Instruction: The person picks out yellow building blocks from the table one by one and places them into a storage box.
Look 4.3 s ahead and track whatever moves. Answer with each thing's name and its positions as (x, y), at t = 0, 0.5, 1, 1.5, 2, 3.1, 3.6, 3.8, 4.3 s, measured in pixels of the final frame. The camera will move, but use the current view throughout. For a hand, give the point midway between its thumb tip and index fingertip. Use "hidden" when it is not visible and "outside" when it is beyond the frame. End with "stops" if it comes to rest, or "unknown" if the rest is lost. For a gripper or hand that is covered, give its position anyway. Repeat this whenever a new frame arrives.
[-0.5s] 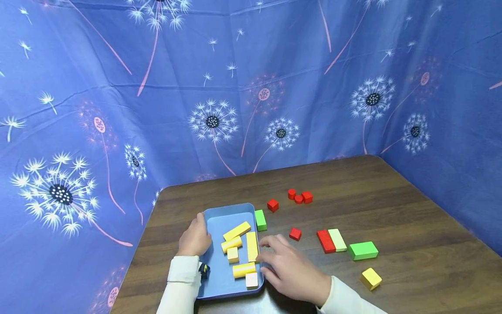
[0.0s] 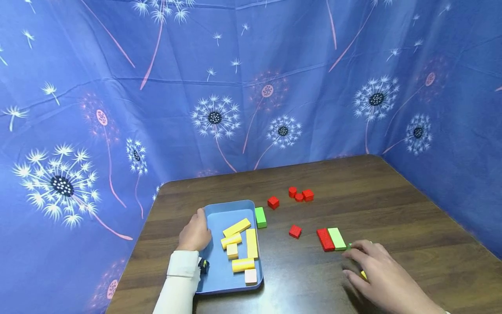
small yellow block: (364, 275) (368, 278) (362, 278) (344, 266) (318, 246) (258, 243) (250, 244) (247, 246) (243, 248)
right hand: (348, 270) (367, 287) (361, 284) (345, 273) (319, 255) (264, 250) (255, 250) (253, 251) (249, 254)

